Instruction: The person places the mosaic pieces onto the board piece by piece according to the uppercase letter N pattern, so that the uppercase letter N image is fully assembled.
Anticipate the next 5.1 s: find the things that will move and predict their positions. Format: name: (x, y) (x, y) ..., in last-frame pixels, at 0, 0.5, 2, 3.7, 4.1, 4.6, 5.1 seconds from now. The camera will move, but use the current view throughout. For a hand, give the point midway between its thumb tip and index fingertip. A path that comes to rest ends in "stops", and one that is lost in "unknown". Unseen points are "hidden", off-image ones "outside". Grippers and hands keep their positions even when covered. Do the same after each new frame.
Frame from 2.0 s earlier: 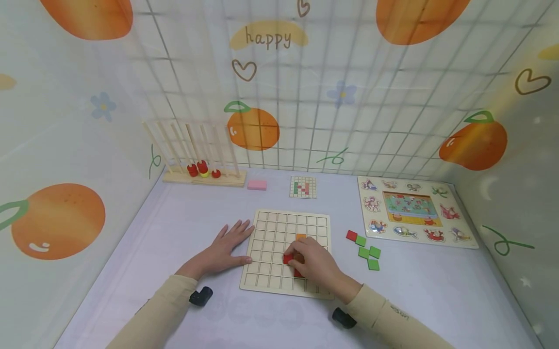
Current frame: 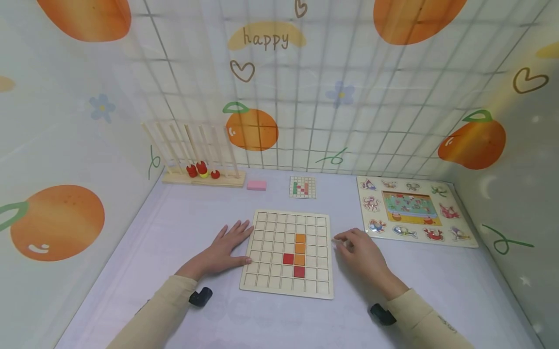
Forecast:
red square tile: (350, 235) (350, 234) (339, 249) (288, 246) (279, 247) stops
right hand: (334, 243) (347, 235) (336, 248) (286, 245) (277, 246) stops

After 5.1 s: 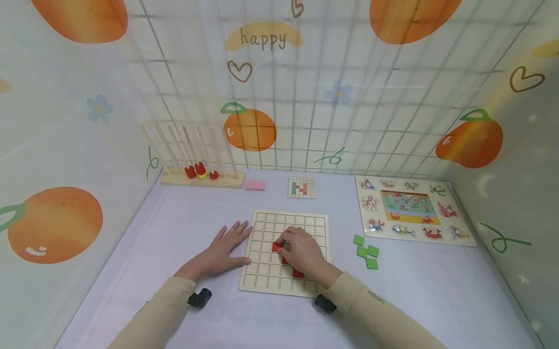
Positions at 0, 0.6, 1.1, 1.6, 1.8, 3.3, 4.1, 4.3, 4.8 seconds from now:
green square tile: (362, 252) (362, 252) (362, 252) hidden hidden (340, 251) (339, 252) (338, 251) (324, 245)
right hand: (276, 247) (283, 245) (303, 249) (328, 250) (342, 250) (337, 252) (337, 250) (336, 248) (323, 243)

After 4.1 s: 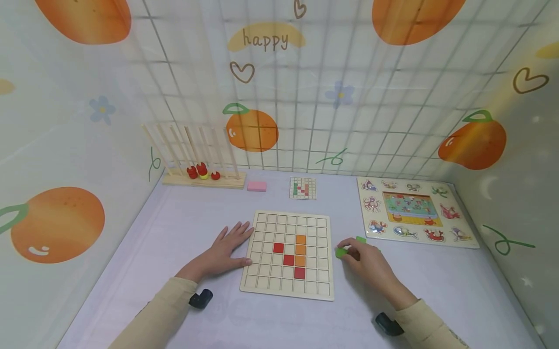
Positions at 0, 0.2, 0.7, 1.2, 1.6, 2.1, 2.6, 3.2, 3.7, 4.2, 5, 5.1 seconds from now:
green square tile: (341, 253) (340, 252) (326, 246) (303, 240) (287, 238) (274, 237) (268, 237) stops
right hand: (338, 252) (338, 250) (324, 244) (302, 240) (286, 237) (273, 235) (267, 236) (267, 237) (267, 236) (271, 237) (309, 246) (314, 247)

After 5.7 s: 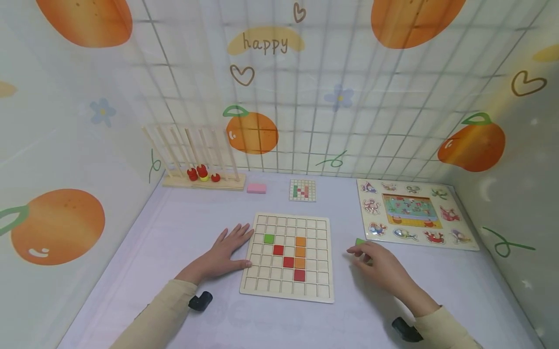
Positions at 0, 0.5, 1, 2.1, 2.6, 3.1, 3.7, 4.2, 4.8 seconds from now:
green square tile: (373, 268) (373, 268) (358, 263) (344, 252) (340, 251) (328, 249) (310, 246) (292, 245) (275, 247)
right hand: (350, 256) (366, 265) (354, 263) (339, 252) (338, 249) (327, 246) (308, 245) (291, 244) (274, 244)

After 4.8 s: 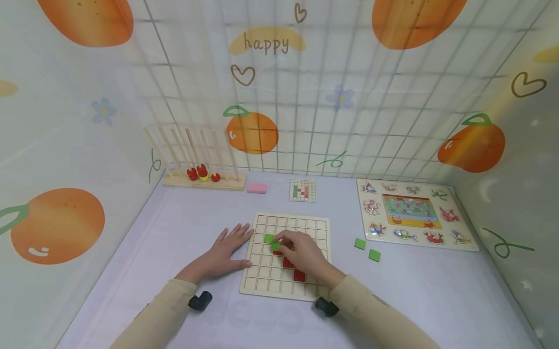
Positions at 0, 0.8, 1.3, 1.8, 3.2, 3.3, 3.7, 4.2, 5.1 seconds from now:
green square tile: (360, 244) (360, 244) (360, 244) (360, 244) (360, 244) (360, 244) (360, 244) (360, 244) (343, 248)
right hand: (274, 244) (264, 249) (266, 249) (266, 249) (306, 250) (312, 250) (332, 247) (353, 242) (339, 248)

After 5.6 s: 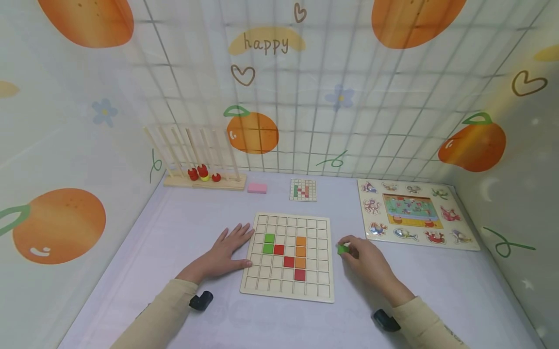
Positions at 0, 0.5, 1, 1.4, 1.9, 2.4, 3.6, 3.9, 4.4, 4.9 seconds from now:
green square tile: (342, 250) (337, 248) (322, 250) (304, 251) (283, 253) (270, 259) stops
right hand: (338, 249) (335, 245) (321, 248) (302, 250) (282, 251) (268, 257) (264, 260) (267, 258) (289, 257) (327, 255)

